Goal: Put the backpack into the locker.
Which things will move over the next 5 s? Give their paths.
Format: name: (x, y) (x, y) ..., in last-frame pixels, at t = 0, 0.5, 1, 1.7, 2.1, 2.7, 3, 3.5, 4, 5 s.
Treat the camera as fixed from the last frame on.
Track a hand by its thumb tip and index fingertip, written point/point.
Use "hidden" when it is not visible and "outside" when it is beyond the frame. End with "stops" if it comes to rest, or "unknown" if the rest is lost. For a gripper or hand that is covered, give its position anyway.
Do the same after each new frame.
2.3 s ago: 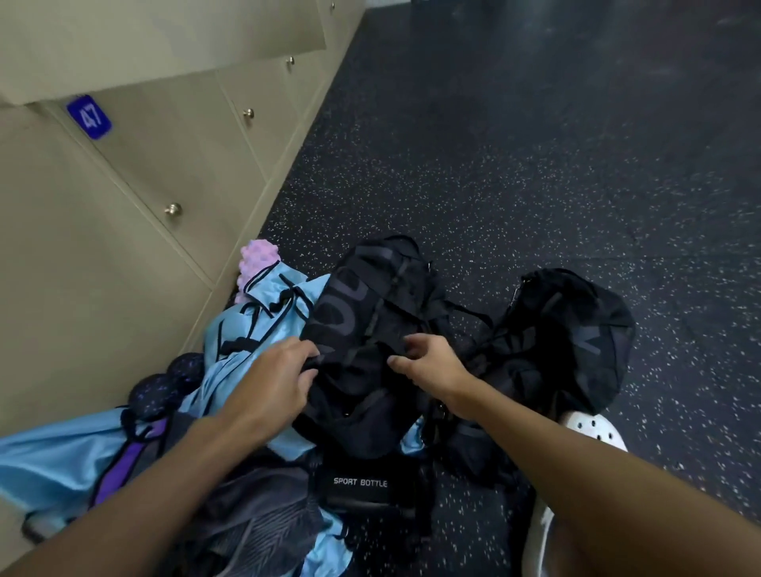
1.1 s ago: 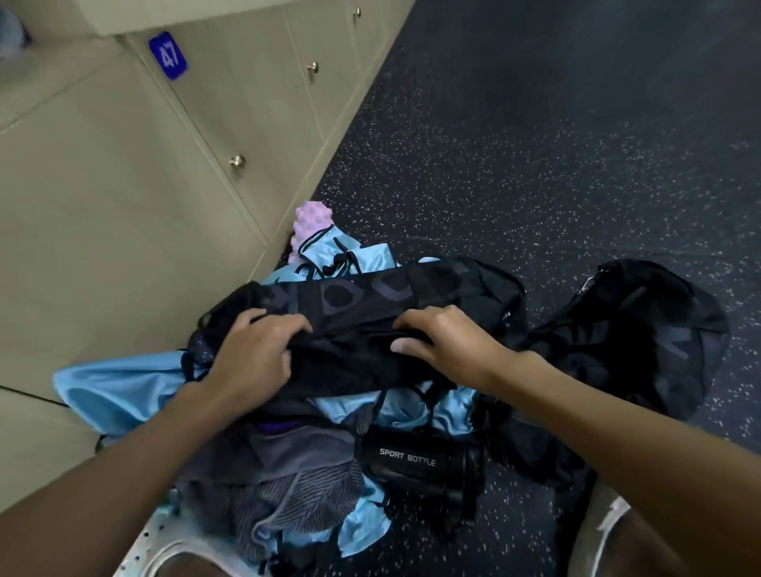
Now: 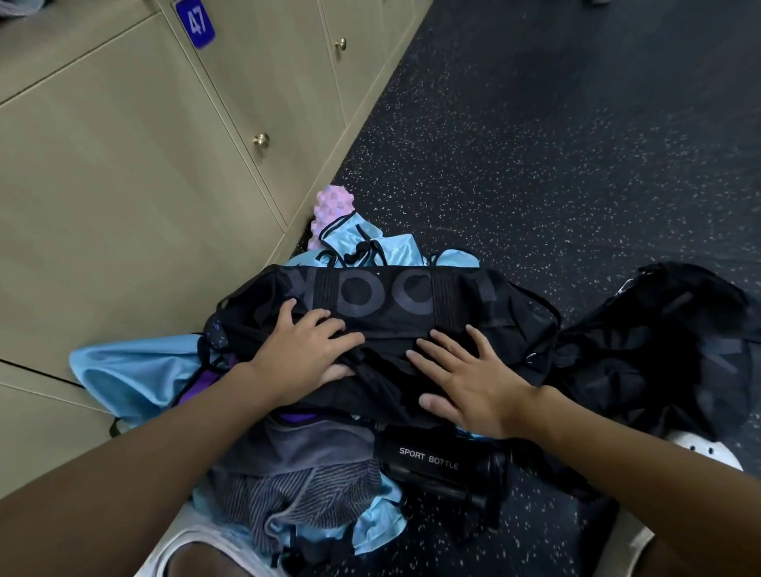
black duffel bag with grey lettering: (383, 339) (382, 330) (381, 328) (381, 325) (398, 300) outside hidden hidden hidden outside
left hand: (342, 379)/(345, 345) (334, 327)/(345, 316) (363, 356)/(357, 298) (346, 311)/(342, 287) (347, 303)/(334, 283) outside outside unknown
right hand: (421, 394)/(413, 348) (434, 359)/(429, 327) (432, 347)/(436, 316) (438, 333)/(444, 322) (457, 276)/(466, 265) (389, 17)/outside outside unknown

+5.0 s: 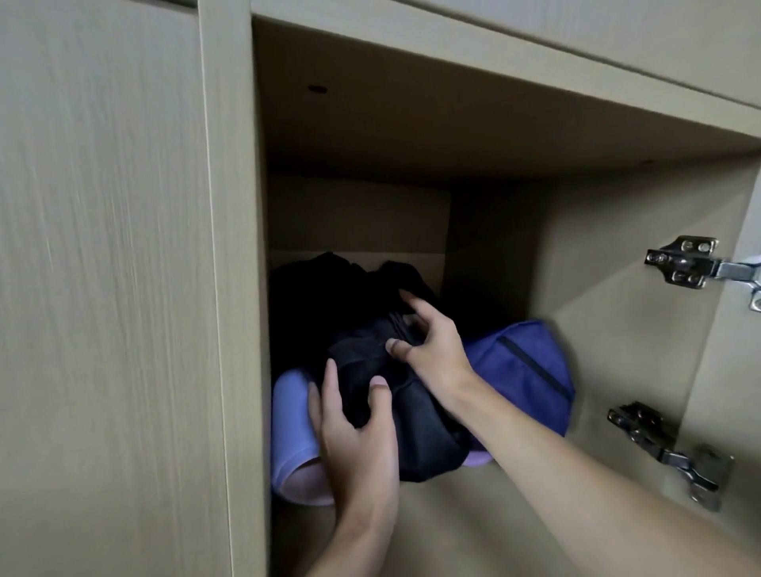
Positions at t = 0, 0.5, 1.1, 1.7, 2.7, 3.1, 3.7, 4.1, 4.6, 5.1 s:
black duffel bag with grey lettering: (386, 375) (362, 379) (358, 367) stops
left hand: (374, 375)/(332, 351) (349, 373)/(319, 352) outside unknown
right hand: (387, 345)/(399, 290) (375, 331)/(392, 310) outside unknown

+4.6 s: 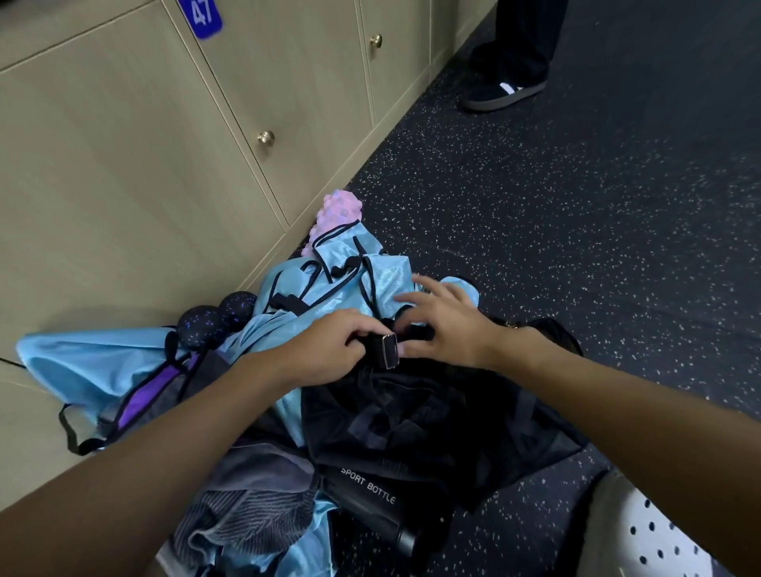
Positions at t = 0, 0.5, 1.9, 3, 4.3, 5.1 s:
black duffel bag with shoulder strap: (440, 410) (440, 406) (405, 418) outside outside outside
left hand: (360, 344)/(400, 340) (381, 350)/(380, 342) (346, 344)/(343, 340) unknown
right hand: (394, 347)/(392, 326) (446, 351)/(439, 337) (458, 405)/(472, 363) outside outside outside

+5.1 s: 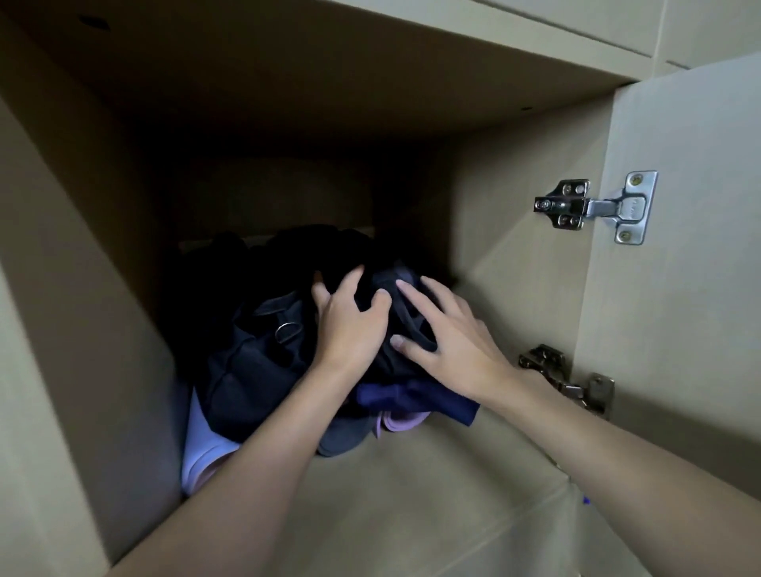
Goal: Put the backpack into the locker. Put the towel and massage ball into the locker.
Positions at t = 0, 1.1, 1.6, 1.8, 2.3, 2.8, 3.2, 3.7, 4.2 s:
black duffel bag with shoulder strap: (386, 315) (404, 299) stops
left hand: (383, 284)/(363, 261) (422, 374)/(411, 332) outside outside outside outside outside unknown
right hand: (391, 338)/(399, 276) (438, 410)/(453, 336) outside outside outside outside unknown

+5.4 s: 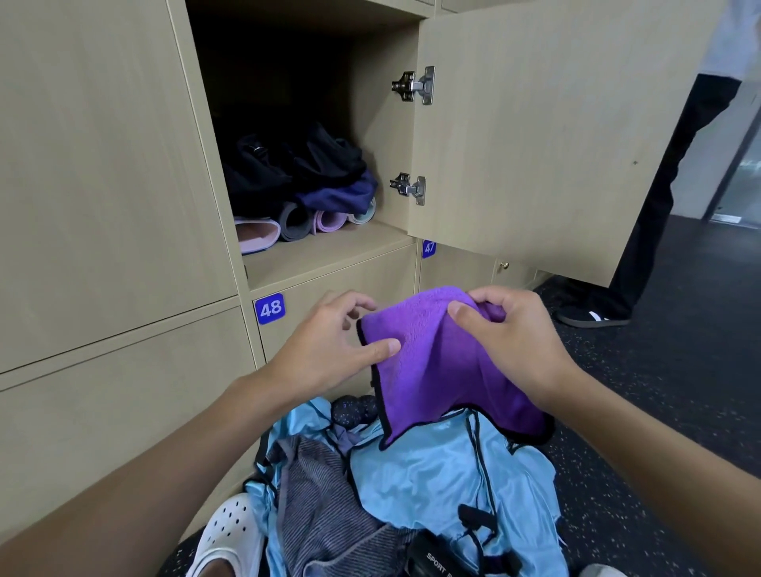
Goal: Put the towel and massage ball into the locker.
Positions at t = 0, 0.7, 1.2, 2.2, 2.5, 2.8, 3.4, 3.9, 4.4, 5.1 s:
purple and grey towel: (446, 363) (442, 352) (422, 340) (426, 350) (439, 360) (437, 389) (446, 380) (433, 315) (334, 263) (274, 249)
left hand: (397, 343)/(383, 311) (372, 308)/(374, 290) (327, 281)/(325, 269) (328, 280)/(313, 305) (351, 288)/(334, 316) (376, 300)/(351, 330) (426, 346)/(431, 322) (405, 313)/(373, 258) (315, 268)/(305, 242) (292, 259)/(276, 254)
right hand: (451, 302)/(458, 323) (486, 288)/(476, 306) (518, 312)/(522, 288) (531, 307)/(536, 325) (532, 312)/(537, 314) (504, 325)/(494, 337) (470, 348)/(432, 313) (441, 278)/(465, 251) (352, 258)/(352, 240) (290, 261)/(284, 242)

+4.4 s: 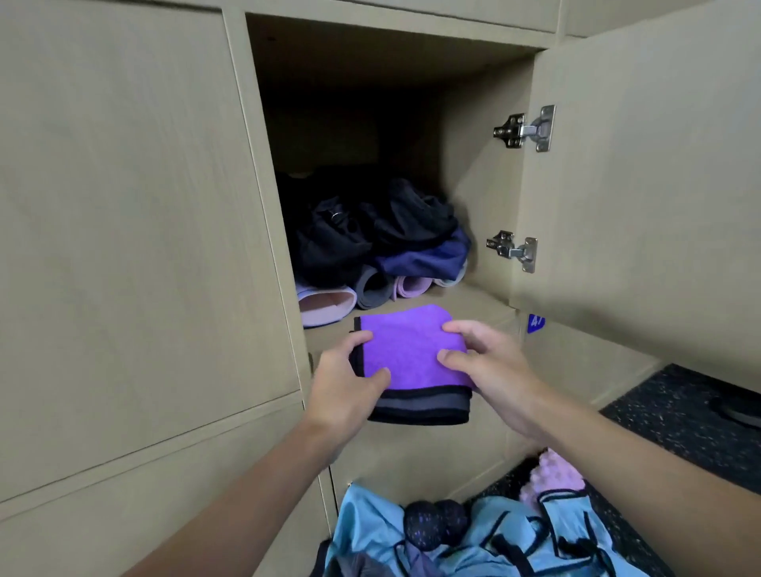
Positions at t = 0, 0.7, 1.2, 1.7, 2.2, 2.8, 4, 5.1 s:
purple and grey towel: (413, 360) (343, 324) (341, 323) (344, 330) stops
black speckled peanut massage ball: (435, 523) (435, 523) (435, 523) (435, 523) (426, 517) (483, 380) (452, 192) (434, 185)
left hand: (388, 370)/(377, 331) (363, 339)/(346, 329) (365, 351)/(338, 340) (399, 472)/(404, 440) (396, 451)/(405, 398) (475, 383)/(474, 344) (454, 192)/(445, 166) (419, 232)/(412, 187)
right hand: (436, 355)/(436, 330) (360, 339)/(356, 313) (374, 348)/(374, 312) (426, 487)/(423, 457) (411, 533)/(420, 491) (474, 402)/(486, 354) (440, 307)/(458, 283) (417, 239)/(431, 210)

